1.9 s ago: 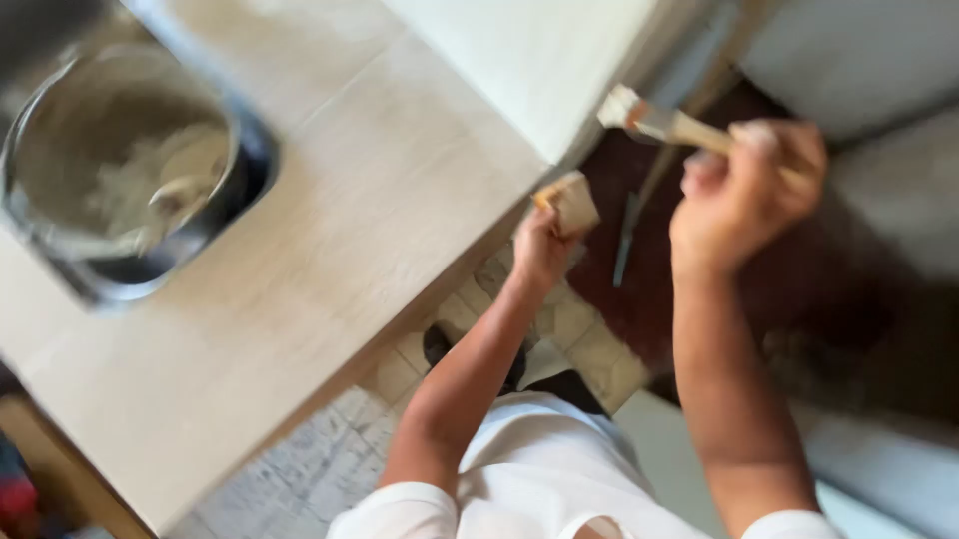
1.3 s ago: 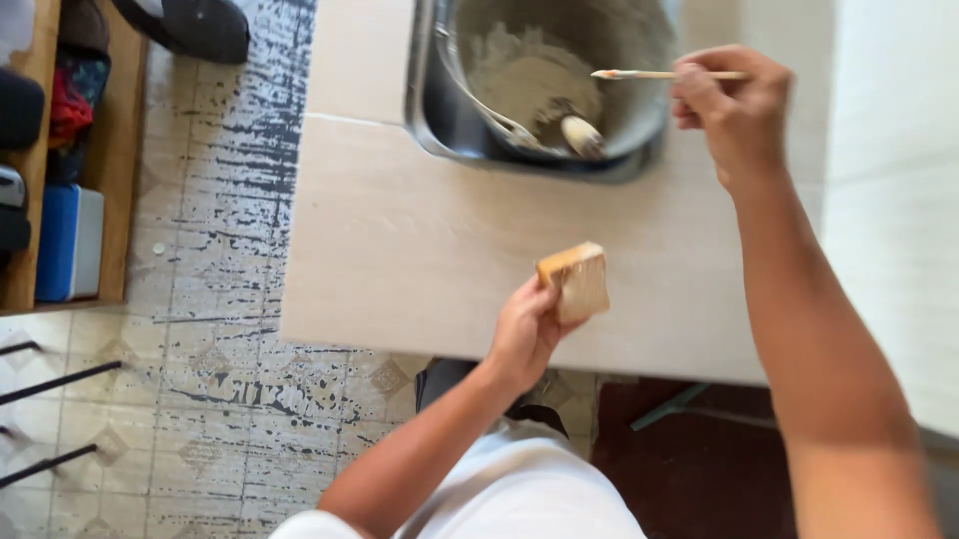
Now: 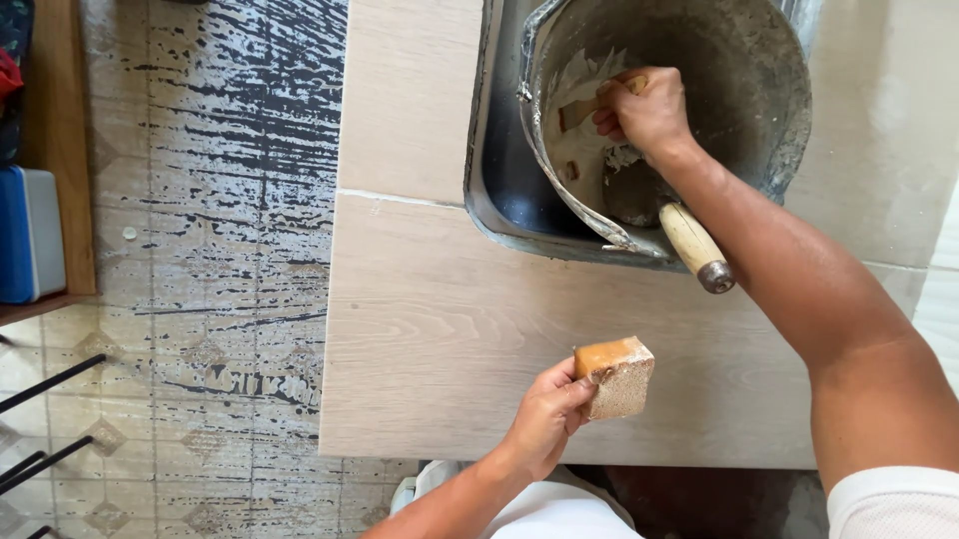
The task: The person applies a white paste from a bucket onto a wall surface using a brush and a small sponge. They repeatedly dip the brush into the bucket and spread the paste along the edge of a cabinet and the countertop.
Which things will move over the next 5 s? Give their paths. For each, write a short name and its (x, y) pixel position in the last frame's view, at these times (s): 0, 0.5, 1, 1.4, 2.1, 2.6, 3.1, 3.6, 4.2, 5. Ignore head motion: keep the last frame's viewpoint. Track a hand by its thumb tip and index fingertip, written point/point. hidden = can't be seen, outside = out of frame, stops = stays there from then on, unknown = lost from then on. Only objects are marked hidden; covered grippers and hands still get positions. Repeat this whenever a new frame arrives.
wooden-handled brush with orange bristles: (604, 100) (617, 89) (932, 159) outside outside outside outside outside outside outside
small square orange sponge: (616, 377) (621, 379) (699, 326) (863, 423) (882, 520) (886, 497) (879, 494) (877, 495) (847, 481) (836, 469)
left hand: (596, 381)/(615, 359) (600, 382)/(619, 361) (685, 336)/(700, 306) (837, 408)/(858, 395) (872, 505)/(881, 504) (880, 493)/(881, 478) (872, 488)/(874, 475) (871, 490)/(872, 479) (843, 477)/(843, 462) (830, 463)/(833, 451)
right hand: (604, 88)/(595, 102) (645, 70)/(636, 82) outside outside outside outside outside outside outside outside

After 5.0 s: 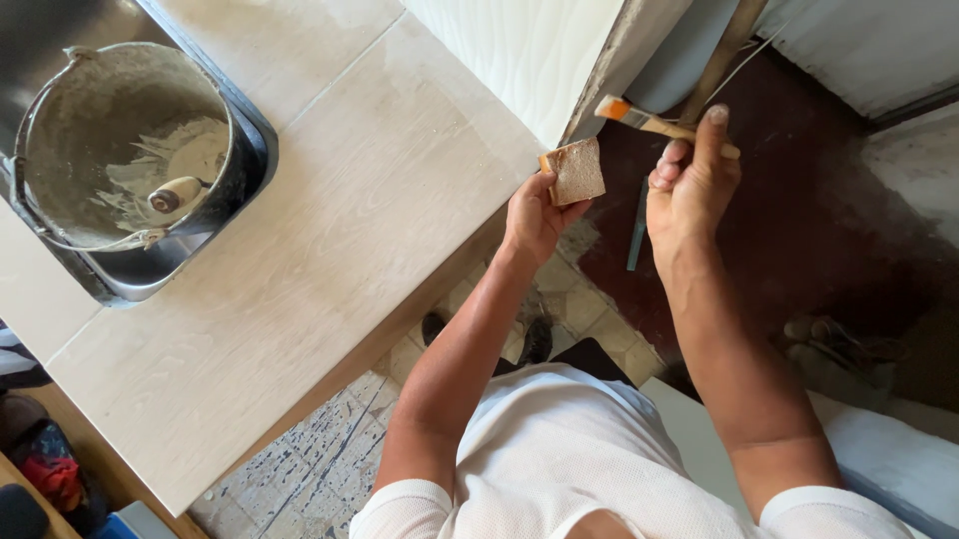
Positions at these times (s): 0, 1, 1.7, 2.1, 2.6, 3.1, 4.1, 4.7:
wooden-handled brush with orange bristles: (668, 129) (652, 144) (637, 145) (631, 150) (640, 141) (638, 121) (667, 89) (693, 58)
right hand: (720, 107)/(696, 135) (663, 147)/(663, 128) (641, 155)/(644, 140) (637, 160)/(637, 148) (640, 145)/(636, 141) (643, 126)/(639, 114) (666, 89)/(660, 78) (695, 52)/(687, 43)

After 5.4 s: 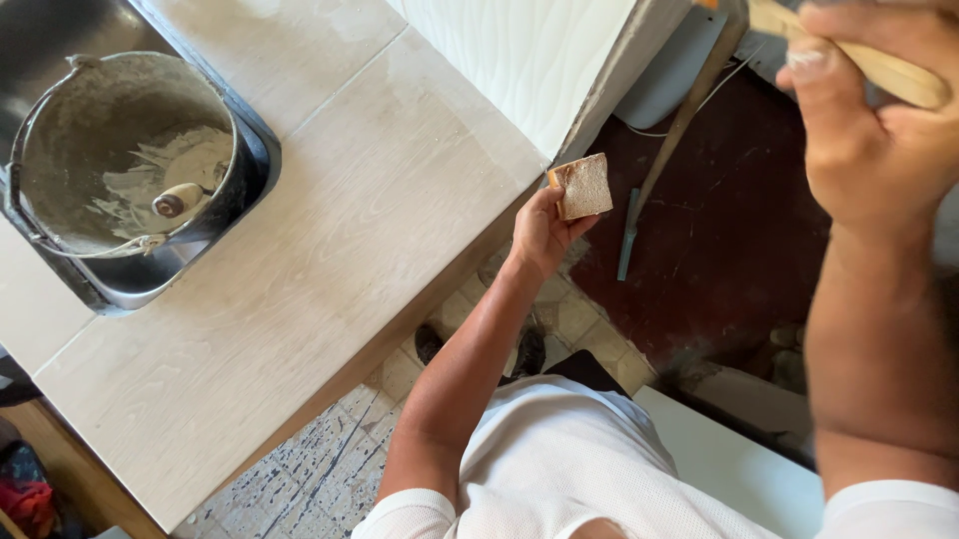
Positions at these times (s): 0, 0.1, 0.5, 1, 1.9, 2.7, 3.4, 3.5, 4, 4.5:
wooden-handled brush with orange bristles: (809, 33) (792, 54) (748, 41) (754, 57) (720, 76) (689, 115) (726, 49) (756, 44) (932, 14) (939, 10)
right hand: (815, 29)/(820, 17) (802, 52)/(811, 43) (762, 43)/(763, 27) (771, 61)/(791, 49) (741, 84)/(733, 72) (698, 118)/(693, 113) (737, 47)/(725, 40) unknown

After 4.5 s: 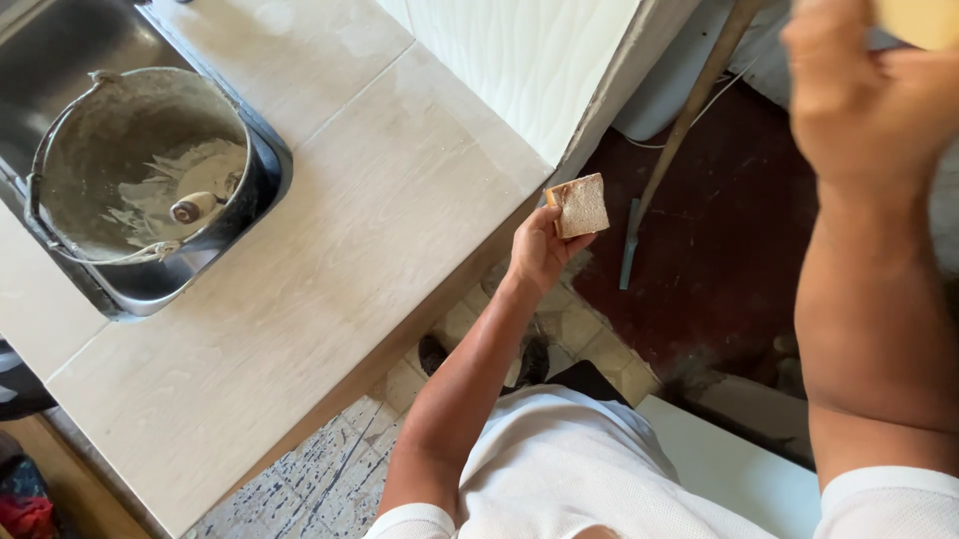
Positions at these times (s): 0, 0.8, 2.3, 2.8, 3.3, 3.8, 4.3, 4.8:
wooden-handled brush with orange bristles: (914, 18) (759, 61) (717, 54) (717, 31) (714, 53) (684, 68) (787, 24) (749, 84)
small square orange sponge: (578, 207) (587, 187) (588, 194) (590, 192) (589, 194) (591, 193) (593, 190) (599, 174)
left hand: (556, 211)/(570, 199) (564, 195)/(579, 181) (565, 197)/(581, 184) (567, 196)/(584, 181) (565, 197)/(578, 184) (567, 194)/(580, 181) (569, 194)/(586, 181) (570, 178)/(590, 159)
right hand: outside/(810, 55) (762, 106)/(777, 79) (709, 95)/(706, 77) (703, 87)/(723, 60) (689, 111)/(694, 76) (679, 108)/(676, 85) (815, 49)/(820, 29) (773, 91)/(780, 73)

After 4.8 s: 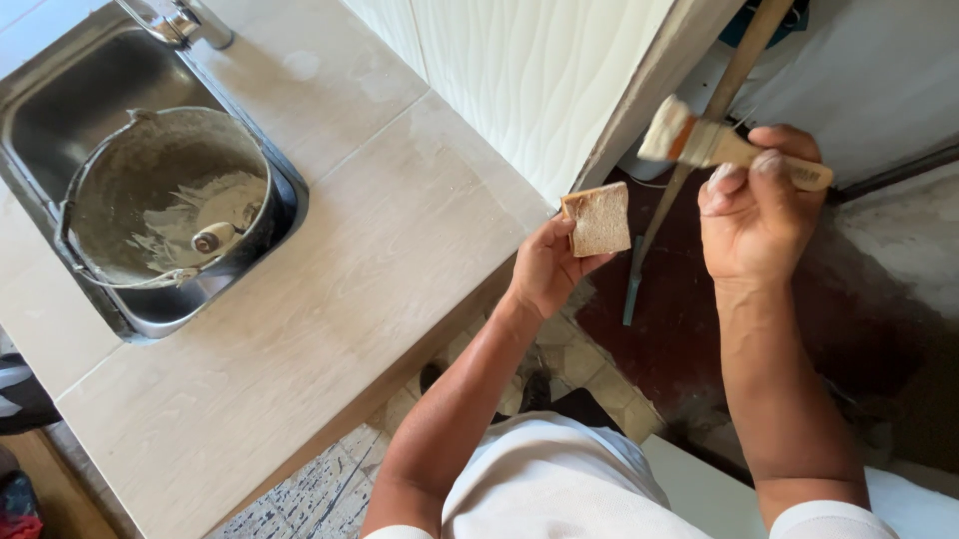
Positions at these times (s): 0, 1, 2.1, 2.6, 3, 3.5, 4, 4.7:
wooden-handled brush with orange bristles: (734, 150) (208, 197) (217, 180) (196, 187) (208, 135) (672, 186) outside outside
small square orange sponge: (598, 220) (337, 314) (307, 304) (325, 310) (356, 267) (569, 252) (627, 209) (644, 203)
left hand: (570, 223)/(589, 205) (328, 335)/(334, 314) (302, 322)/(301, 318) (314, 328)/(322, 306) (342, 280)/(353, 267) (539, 245)/(571, 235) (597, 210)/(629, 190) (614, 200)/(649, 179)
right hand: (757, 158)/(763, 141) (204, 194)/(210, 195) (214, 171)/(232, 178) (210, 176)/(206, 184) (229, 157)/(232, 143) (678, 219)/(700, 205) outside outside

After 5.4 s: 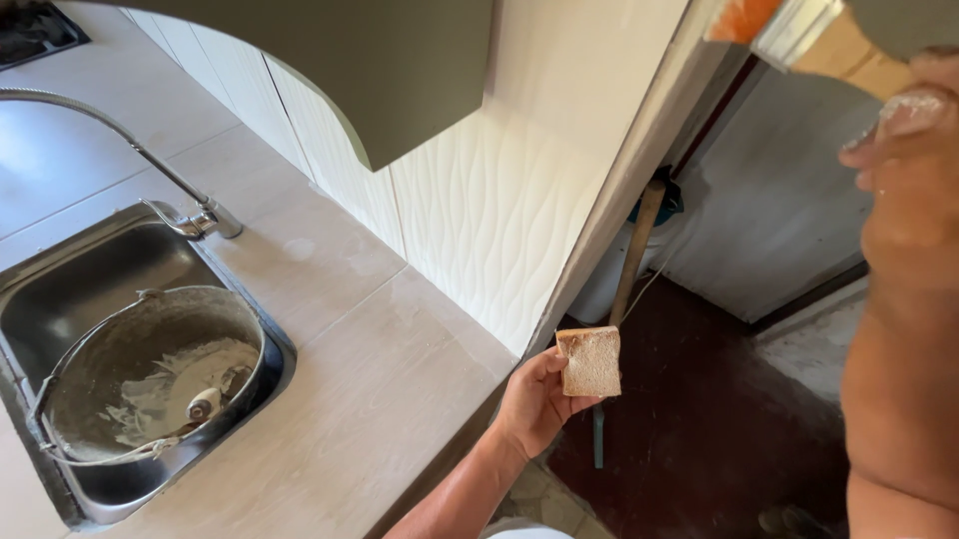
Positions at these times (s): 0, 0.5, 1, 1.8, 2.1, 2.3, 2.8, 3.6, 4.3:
wooden-handled brush with orange bristles: (857, 63) (725, 195) (646, 288) (637, 305) (510, 335) (338, 328) (233, 358) (191, 404) (103, 501)
small square orange sponge: (589, 362) (567, 387) (545, 401) (534, 405) (410, 397) (246, 427) (104, 439) (56, 426) (110, 375)
left hand: (566, 361)/(592, 341) (544, 388)/(563, 377) (523, 404)/(541, 392) (511, 410)/(530, 395) (394, 416)/(401, 394) (228, 451)/(240, 426) (76, 462)/(71, 442) (33, 428)/(79, 397) outside/(41, 489)
right hand: (901, 149)/(859, 179) (751, 212)/(741, 200) (667, 315)/(663, 304) (659, 333)/(656, 322) (519, 351)/(514, 340) (350, 332)/(344, 323) (239, 351)/(238, 348) (25, 457)/(7, 407) (114, 398)/(120, 353)

